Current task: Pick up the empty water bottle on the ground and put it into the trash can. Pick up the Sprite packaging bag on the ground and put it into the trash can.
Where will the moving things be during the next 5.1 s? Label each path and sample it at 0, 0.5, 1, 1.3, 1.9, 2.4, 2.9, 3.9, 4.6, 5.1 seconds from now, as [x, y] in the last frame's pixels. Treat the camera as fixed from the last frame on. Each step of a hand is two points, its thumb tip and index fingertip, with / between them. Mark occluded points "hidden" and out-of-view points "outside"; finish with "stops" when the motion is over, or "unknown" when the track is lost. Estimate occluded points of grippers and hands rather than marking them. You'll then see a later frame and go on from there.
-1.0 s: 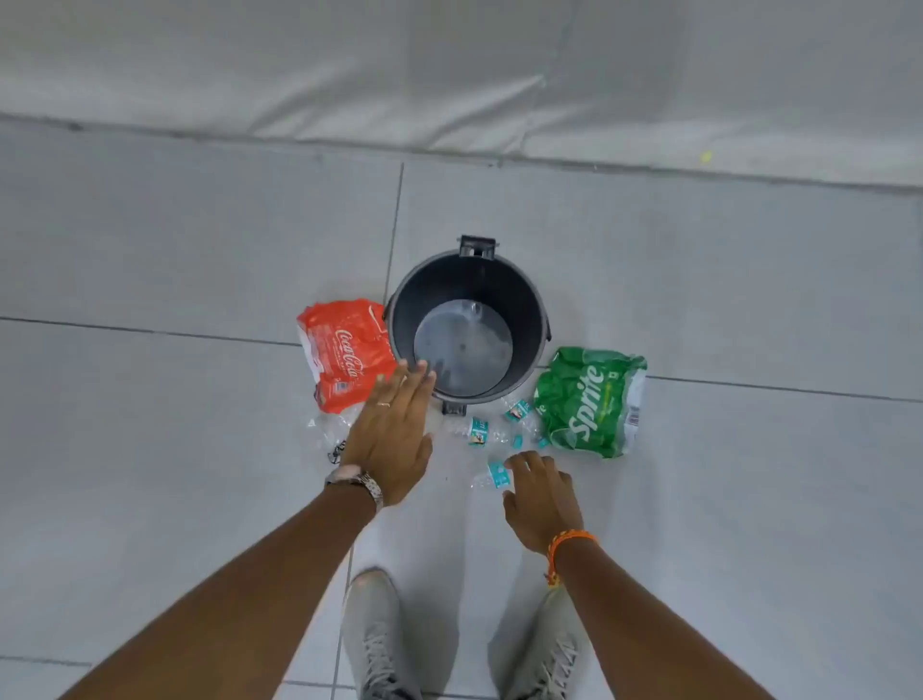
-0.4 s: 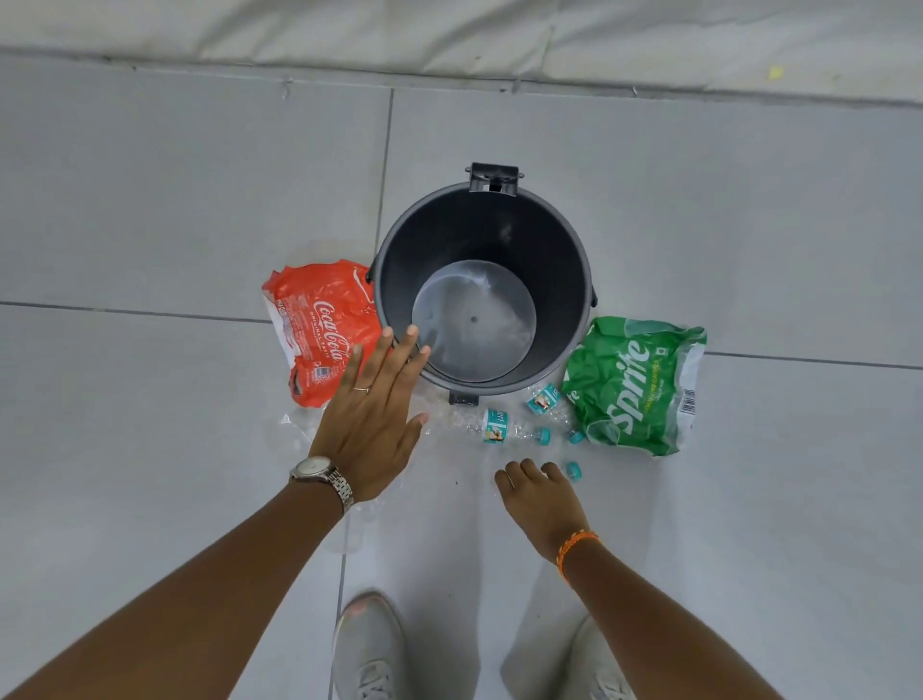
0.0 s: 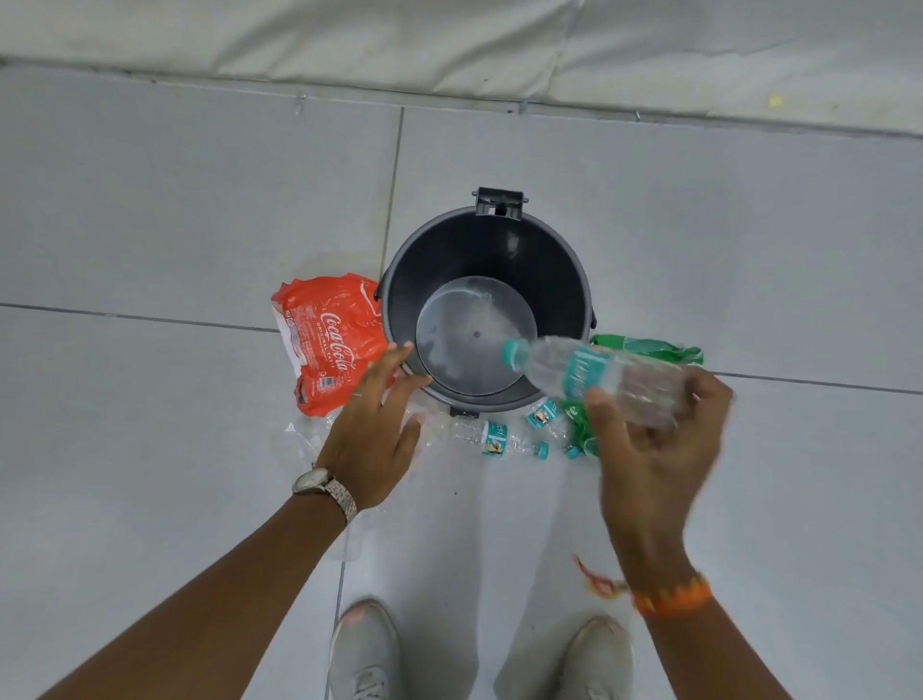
clear water bottle with teal label: [598, 377] [482, 321] [482, 321] [482, 321] [482, 321] [482, 321] [482, 321] hidden hidden hidden
clear water bottle with teal label: [498, 439] [498, 439] [499, 470] [552, 350] [444, 339] [444, 339] [444, 339] hidden hidden hidden
clear water bottle with teal label: [547, 419] [547, 419] [547, 419] [547, 419] [547, 419] [546, 407] [558, 342] hidden hidden hidden
green Sprite packaging bag: [637, 361] [637, 361] [637, 361] [637, 361] [637, 361] [637, 361] [637, 361] [511, 268] [475, 336] [475, 336]
transparent plastic bag: [329, 450] [329, 450] [329, 450] [329, 450] [329, 450] [329, 450] [329, 450] [329, 450] [329, 450] [361, 451]
left hand: [420, 410]/[423, 374] [411, 373]/[396, 333] [412, 371]/[394, 333] [416, 368]/[397, 329] [410, 354]/[394, 323] [408, 354]/[392, 324] [414, 353]/[393, 323] [410, 359]/[396, 329] [408, 375]/[373, 336] [402, 504]/[392, 473]
right hand: [591, 392]/[659, 371] [537, 440]/[557, 420] [496, 479]/[508, 446] [511, 360]/[558, 342] [615, 368]/[613, 370] [532, 443]/[526, 423] [563, 342]/[579, 334] [539, 391]/[519, 392] [543, 310]/[538, 317] [582, 310]/[596, 297]

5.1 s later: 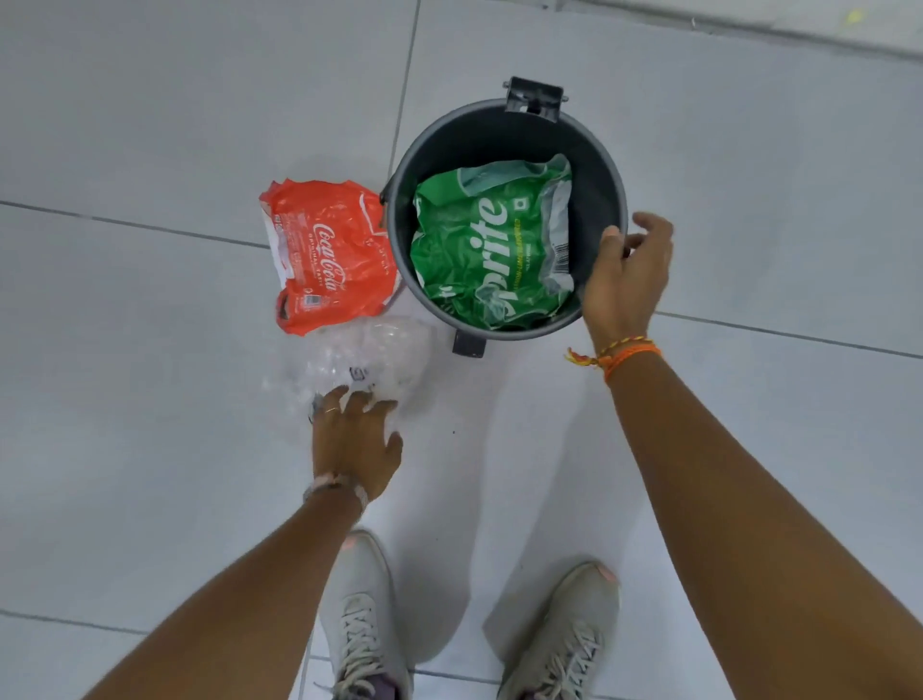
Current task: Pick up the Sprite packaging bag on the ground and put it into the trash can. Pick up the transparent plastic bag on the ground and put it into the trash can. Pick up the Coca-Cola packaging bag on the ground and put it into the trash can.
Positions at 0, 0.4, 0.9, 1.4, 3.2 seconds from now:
transparent plastic bag: [358, 372] [396, 243] [495, 233] [495, 239] hidden
red Coca-Cola packaging bag: [330, 253] [330, 253] [330, 253] [330, 253] [522, 214]
left hand: [398, 436]/[389, 404] [413, 228]/[398, 213] [529, 289]/[538, 264] [350, 365]/[337, 351] [482, 257]/[467, 219]
right hand: [616, 232]/[632, 219] [615, 233]/[617, 231] [619, 230]/[612, 232] [618, 233]/[614, 237] [496, 278]/[525, 223]

